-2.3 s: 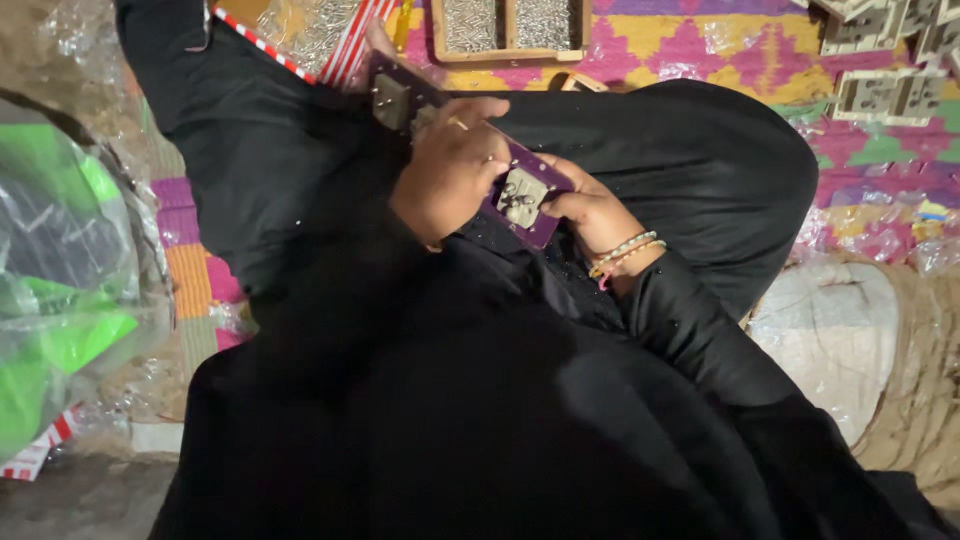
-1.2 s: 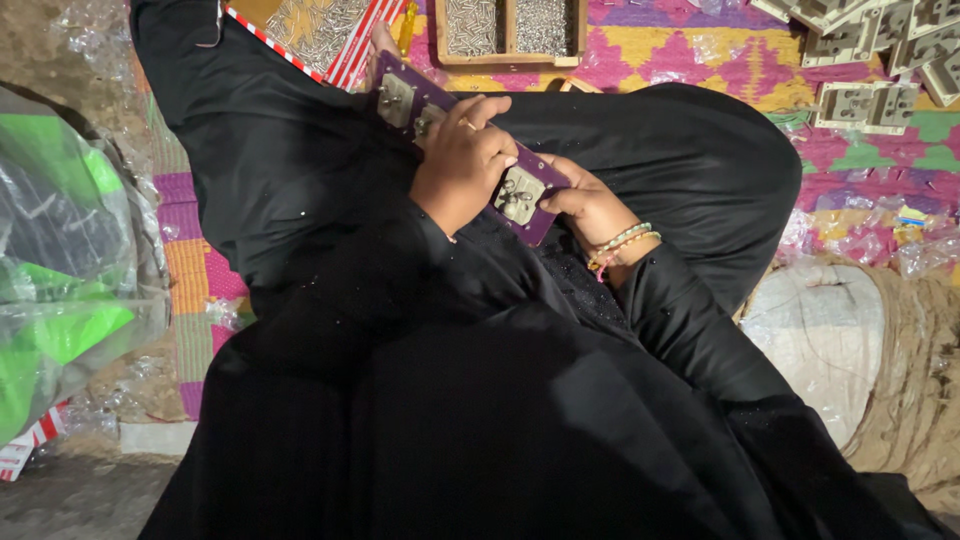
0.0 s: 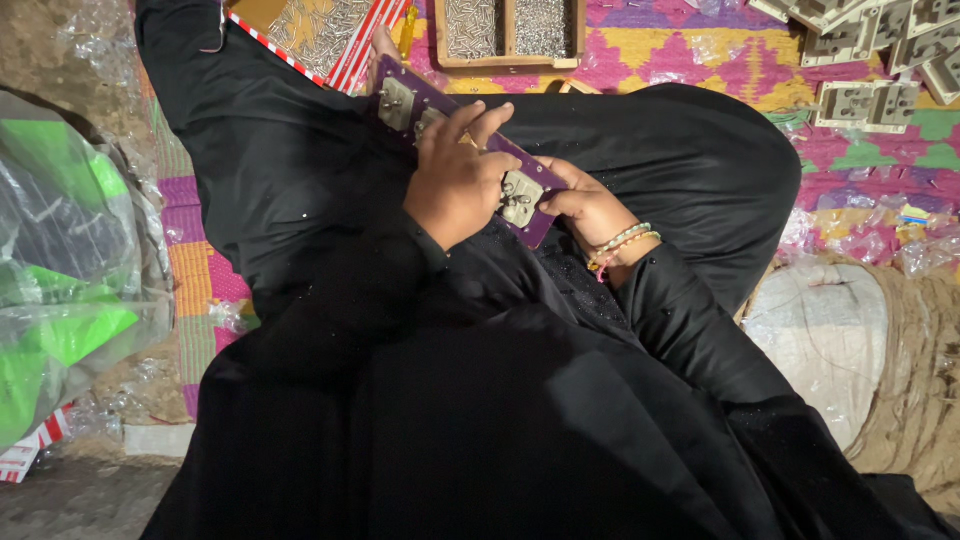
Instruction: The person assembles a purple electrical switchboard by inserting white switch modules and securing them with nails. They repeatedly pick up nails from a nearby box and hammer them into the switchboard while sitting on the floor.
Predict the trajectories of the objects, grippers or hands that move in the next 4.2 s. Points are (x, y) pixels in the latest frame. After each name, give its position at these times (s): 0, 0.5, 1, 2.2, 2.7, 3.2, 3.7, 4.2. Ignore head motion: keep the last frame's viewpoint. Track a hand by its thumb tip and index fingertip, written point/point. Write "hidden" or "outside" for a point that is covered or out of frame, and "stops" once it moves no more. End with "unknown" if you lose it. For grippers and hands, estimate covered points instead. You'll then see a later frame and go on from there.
left hand: (496, 176)/(509, 169) (491, 173)/(503, 166) (498, 179)/(504, 169) (504, 178)/(516, 165) (500, 178)/(506, 165) (495, 173)/(504, 166) (484, 196)/(500, 195) (480, 268)/(489, 264)
right hand: (547, 207)/(522, 166) (548, 208)/(521, 166) (546, 210)/(519, 170) (540, 203)/(512, 159) (540, 209)/(516, 167) (548, 208)/(520, 166) (553, 196)/(529, 164) (553, 180)/(532, 154)

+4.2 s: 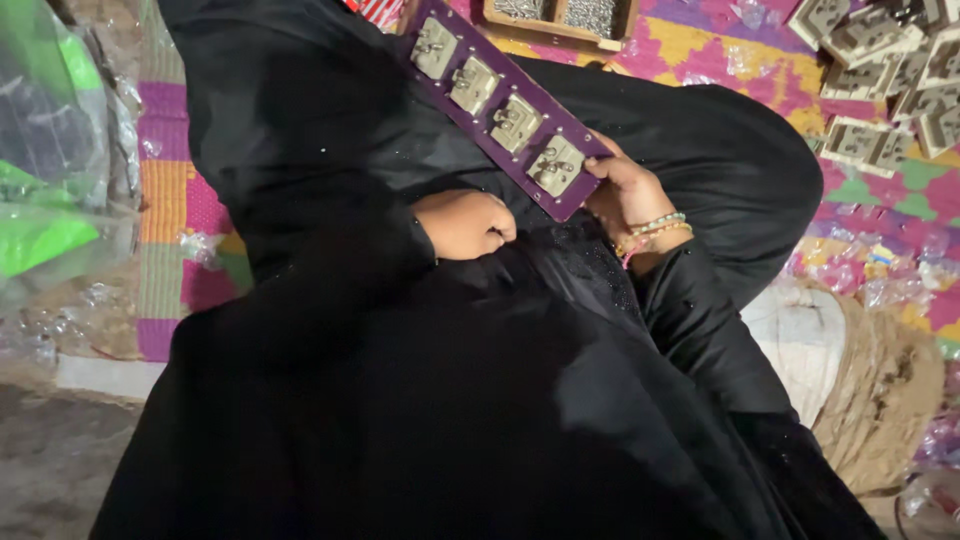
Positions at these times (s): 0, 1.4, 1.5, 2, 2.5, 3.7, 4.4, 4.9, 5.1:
purple switchboard panel with white modules: (499, 106) (518, 107) (512, 110) (548, 161) (551, 159) (505, 106) (497, 112) stops
left hand: (495, 240)/(504, 238) (524, 130)/(511, 127) (529, 55)/(512, 65) (573, 18)/(561, 20) (577, 17)/(567, 21) (512, 153)/(509, 149) (519, 175)/(517, 169) (520, 193)/(520, 184) (523, 190)/(524, 178)
right hand: (592, 161)/(570, 130) (573, 197)/(558, 145) (572, 199)/(558, 141) (555, 213)/(547, 146) (553, 203)/(553, 139) (580, 189)/(564, 147) (578, 187)/(565, 150) stops

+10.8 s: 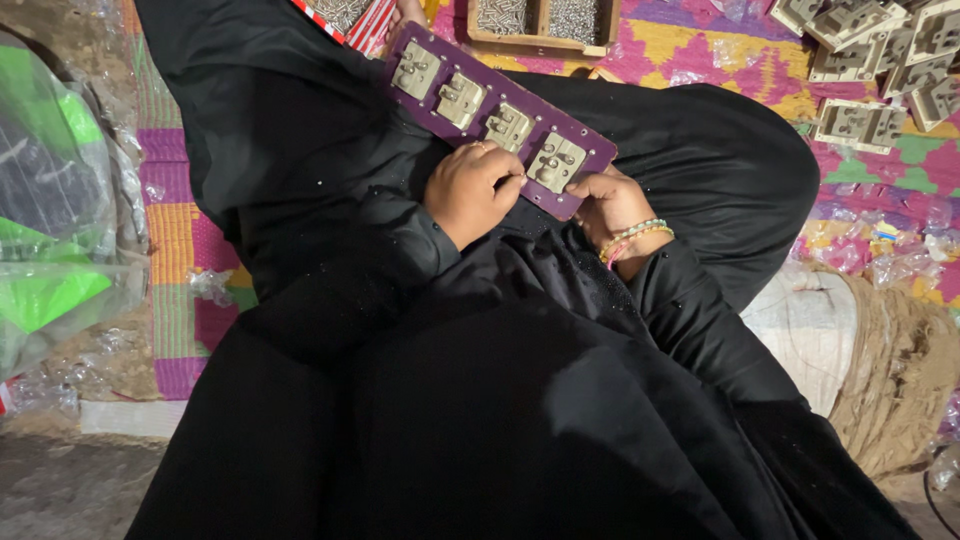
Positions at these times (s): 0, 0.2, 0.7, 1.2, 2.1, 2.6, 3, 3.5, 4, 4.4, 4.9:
purple switchboard panel with white modules: (497, 120) (498, 118) (498, 119) (498, 118) (498, 120) (498, 120) (495, 120) (494, 118) (484, 123) (550, 149) (604, 294)
left hand: (522, 177)/(517, 172) (520, 177)/(518, 173) (522, 177)/(517, 171) (518, 174)/(513, 164) (517, 172)/(511, 164) (515, 173)/(510, 164) (513, 173)/(509, 164) (518, 179)/(507, 169) (507, 178)/(507, 173) (504, 176)/(497, 111) (510, 337)/(547, 272)
right hand: (577, 186)/(561, 153) (576, 186)/(561, 153) (576, 185)/(558, 153) (574, 186)/(557, 153) (575, 186)/(558, 154) (573, 185)/(556, 151) (572, 186)/(553, 152) (570, 188)/(553, 150) (555, 172)/(542, 135) (628, 167)/(607, 133) (719, 311)/(694, 272)

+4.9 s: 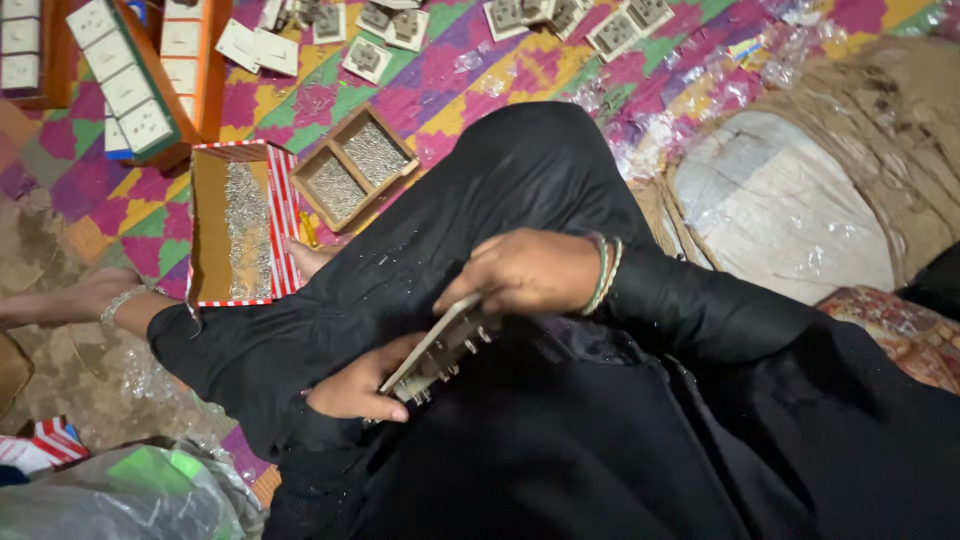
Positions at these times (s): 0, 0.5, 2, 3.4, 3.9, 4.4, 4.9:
purple switchboard panel with white modules: (439, 349) (382, 325) (271, 255) (394, 189) (391, 188) stops
long wooden switchboard base box: hidden hidden (377, 176) (421, 213) (409, 206) (402, 205) (398, 198)
left hand: (401, 424)/(444, 346) (371, 391)/(400, 331) (324, 323)/(256, 283) (398, 240)/(358, 173) (397, 240)/(350, 182) (388, 238)/(350, 182) (377, 223)/(340, 173)
right hand: (490, 314)/(455, 301) (610, 179)/(610, 155) (434, 152)/(423, 150) (468, 141)/(473, 138) (460, 138)/(456, 126) (444, 153)/(436, 123) (440, 122)/(442, 116)

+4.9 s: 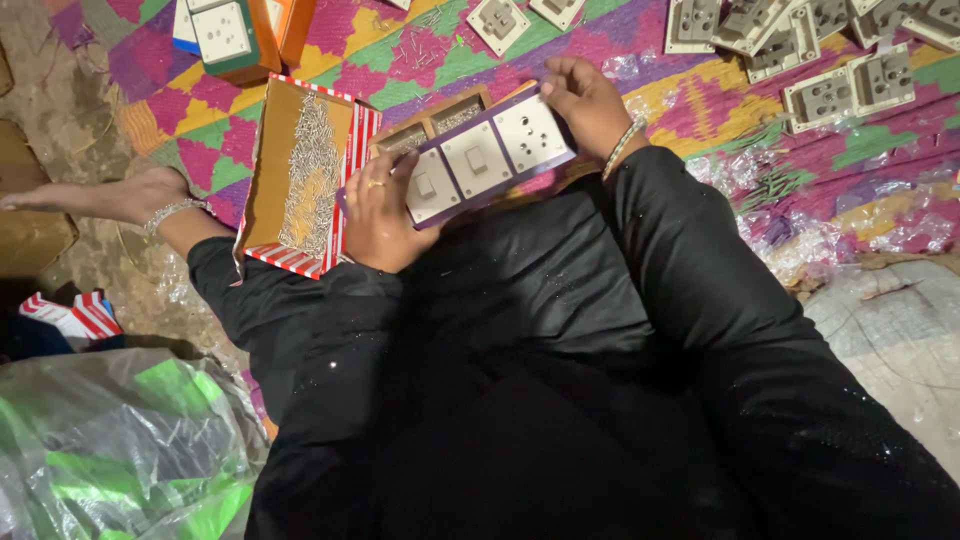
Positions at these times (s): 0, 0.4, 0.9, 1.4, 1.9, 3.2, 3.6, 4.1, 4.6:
long wooden switchboard base box: (473, 183) (474, 180) (470, 178) (468, 173) (464, 154) stops
left hand: (444, 213)/(413, 151) (447, 217)/(414, 153) (448, 220)/(414, 157) (449, 228)/(413, 159) (454, 237)/(428, 175) (455, 242)/(429, 178) stops
right hand: (543, 89)/(545, 76) (547, 80)/(546, 92) (546, 82)/(545, 98) (545, 82)/(546, 101) (557, 73)/(537, 95) (557, 72)/(538, 92) (554, 71)/(535, 92) (554, 74)/(536, 98) (552, 74)/(539, 99)

